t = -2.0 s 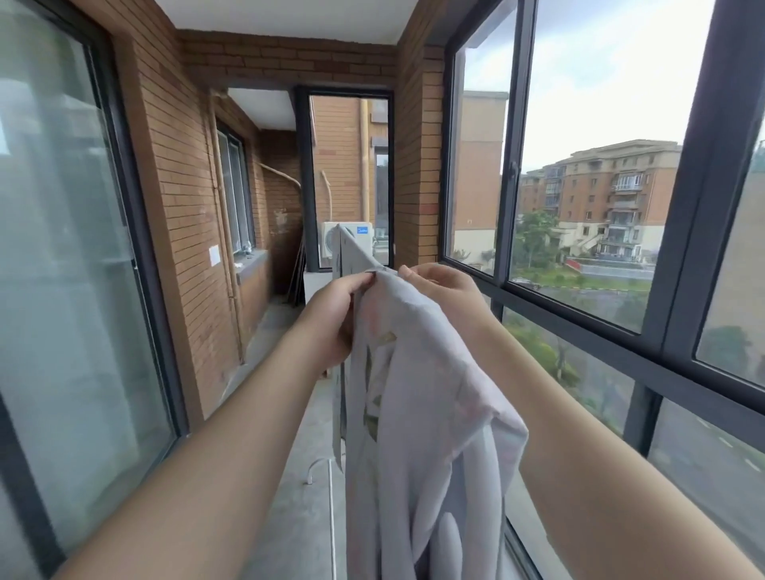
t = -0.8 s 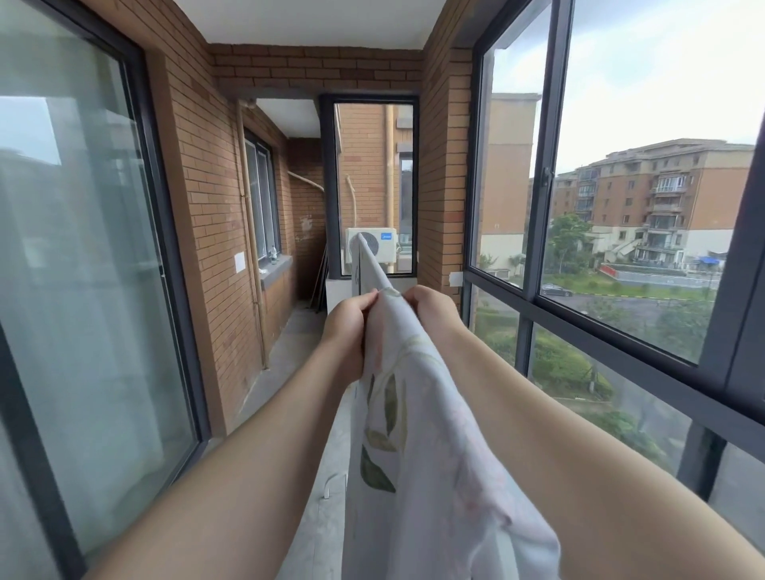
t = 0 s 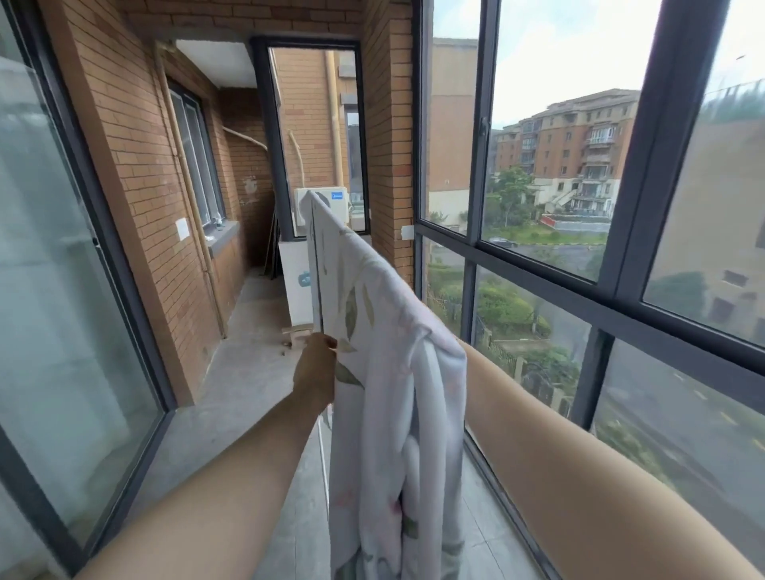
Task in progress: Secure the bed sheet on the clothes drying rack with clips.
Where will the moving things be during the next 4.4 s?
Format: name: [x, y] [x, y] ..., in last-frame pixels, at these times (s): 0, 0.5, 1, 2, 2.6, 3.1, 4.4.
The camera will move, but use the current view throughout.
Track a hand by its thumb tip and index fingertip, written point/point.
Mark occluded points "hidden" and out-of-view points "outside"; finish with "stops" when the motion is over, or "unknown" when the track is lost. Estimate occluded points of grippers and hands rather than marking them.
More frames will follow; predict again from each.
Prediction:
floral bed sheet: [377, 383] [343, 413] [345, 426] [355, 476] [369, 462] [373, 484] [378, 388]
left hand: [330, 338]/[338, 343] [362, 479]/[358, 490] [326, 488]/[326, 496] [250, 502]/[242, 533] outside outside [347, 242]/[361, 258]

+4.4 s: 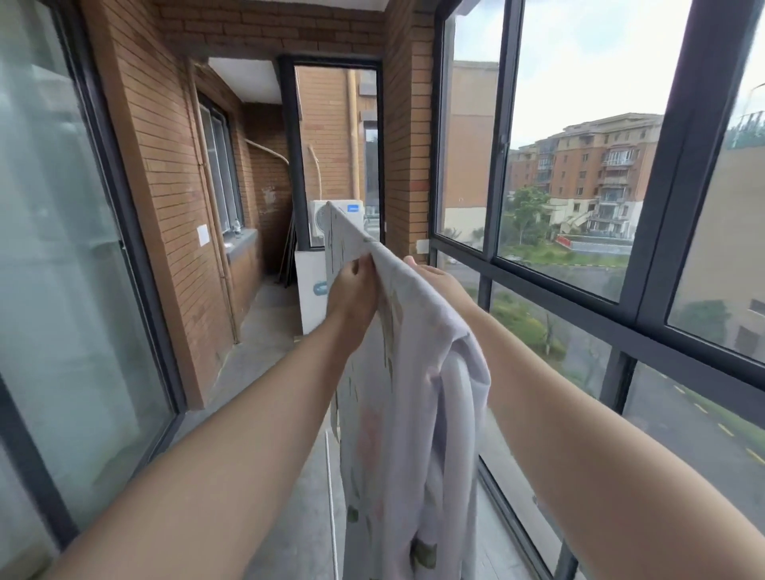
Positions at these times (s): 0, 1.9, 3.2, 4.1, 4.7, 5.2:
floral bed sheet: [394, 395] [388, 420] [407, 541] [418, 527] [405, 511] [398, 463]
left hand: [370, 248]/[382, 265] [381, 377]/[375, 357] [361, 391]/[356, 303] [404, 326]/[412, 281] [370, 432]/[367, 446] [348, 547]/[355, 562]
right hand: [409, 258]/[400, 270] [416, 381]/[401, 372] [503, 364]/[499, 409] [474, 331]/[480, 367] [465, 431]/[487, 473] [496, 529]/[492, 550]

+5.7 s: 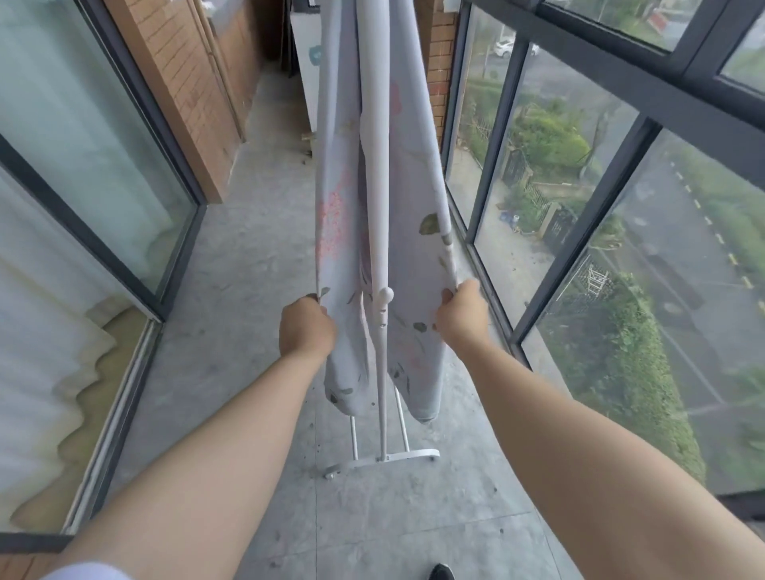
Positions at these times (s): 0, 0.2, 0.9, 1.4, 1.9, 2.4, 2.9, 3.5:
floral bed sheet: [359, 197] [363, 205] [388, 308] [383, 337] [387, 348] [371, 352] [363, 359] [369, 361]
left hand: [317, 312]/[319, 315] [310, 330]/[319, 330] [372, 392]/[357, 382] [354, 402]/[362, 404] [370, 424]/[373, 420] [379, 440]/[379, 432] [350, 426]/[364, 425] [371, 440]/[375, 433]
right hand: [451, 291]/[454, 300] [459, 299]/[460, 305] [402, 394]/[402, 398] [393, 427]/[394, 421] [400, 433]/[397, 431] [387, 433]/[383, 427] [386, 432]/[382, 432] [391, 444]/[384, 442]

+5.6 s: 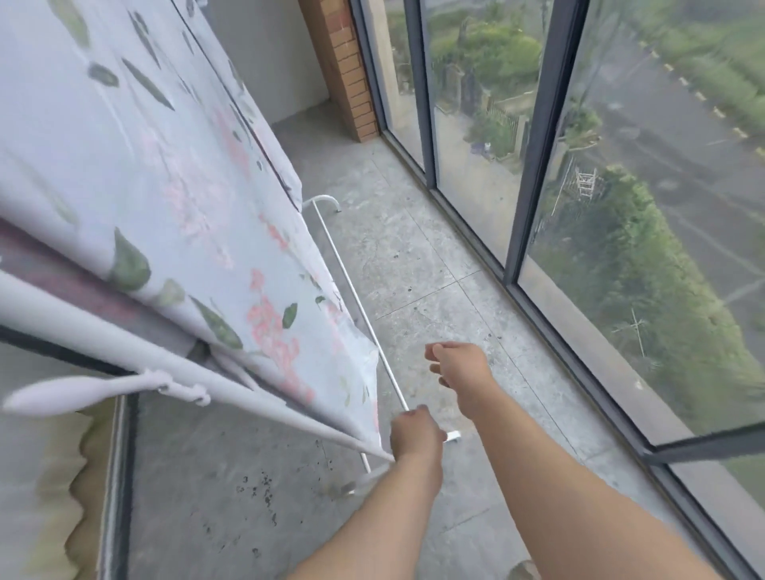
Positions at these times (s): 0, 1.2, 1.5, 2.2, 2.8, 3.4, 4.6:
left hand: [423, 416]/[434, 416] [329, 123]/[329, 113] [293, 73]/[292, 68] [246, 35]/[247, 36] [236, 44]/[238, 41] [243, 54]/[243, 53] [214, 2]/[217, 11]
right hand: [438, 352]/[427, 350] [391, 54]/[384, 59] [349, 33]/[343, 38] [270, 2]/[268, 9] [239, 7]/[239, 14] [216, 27]/[219, 32] [177, 21]/[178, 16]

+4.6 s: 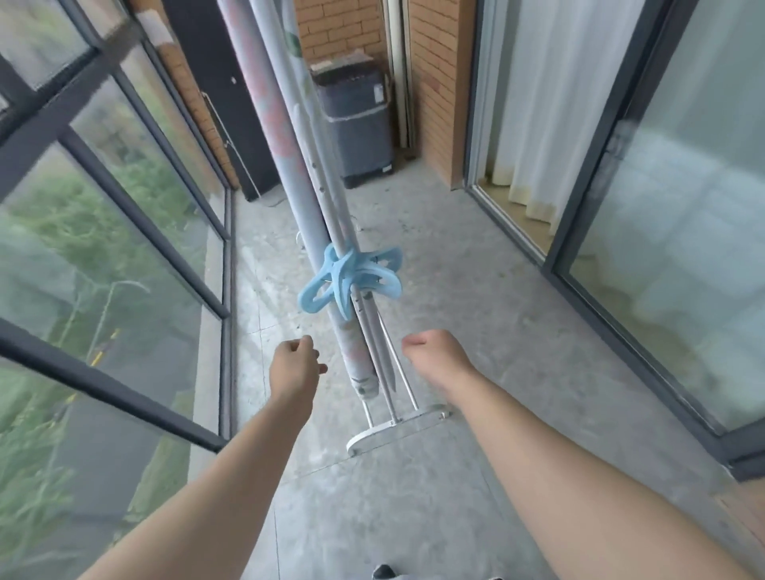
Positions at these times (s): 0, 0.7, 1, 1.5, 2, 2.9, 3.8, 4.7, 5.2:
large light blue plastic clip: [329, 285] [326, 279] [325, 275] [319, 281] [304, 284] [278, 254] [479, 36] outside outside
large light blue plastic clip: [374, 273] [374, 273] [374, 273] [374, 273] [374, 273] [372, 262] [524, 133] outside outside
left hand: [304, 339]/[310, 344] [354, 305]/[305, 291] [331, 298]/[306, 292] [304, 305]/[298, 308] [290, 309]/[285, 313] [283, 266]/[234, 233] [511, 36]/[442, 3] outside outside
right hand: [412, 352]/[410, 363] [402, 313]/[401, 301] [411, 316]/[411, 305] [408, 316]/[403, 306] [384, 304]/[409, 271] [386, 276]/[397, 264] [506, 146]/[548, 115] outside outside

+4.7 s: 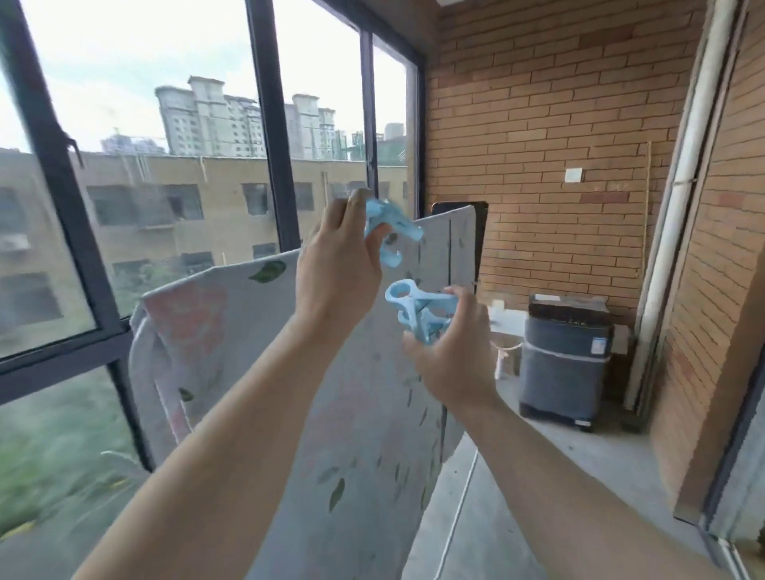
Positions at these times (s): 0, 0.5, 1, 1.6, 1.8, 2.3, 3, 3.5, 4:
large light blue plastic clip: [385, 230] [384, 200] [316, 237] [344, 248] [344, 248] hidden hidden hidden hidden
large light blue plastic clip: [421, 310] [383, 291] [376, 300] [431, 298] [487, 298] [574, 282] [542, 234] [504, 209] [478, 205]
left hand: [378, 223]/[363, 193] [328, 164]/[310, 141] [281, 199]/[274, 193] [327, 206]/[308, 176] [409, 240]/[407, 229] [496, 263]/[494, 256] [494, 223]/[491, 221] [476, 216]/[469, 210] [464, 211]/[459, 214]
right hand: [407, 331]/[445, 293] [375, 315]/[408, 270] [371, 323]/[400, 273] [426, 317]/[451, 274] [483, 320]/[505, 281] [561, 294]/[586, 271] [541, 245]/[549, 226] [514, 214]/[511, 205] [486, 202]/[480, 197]

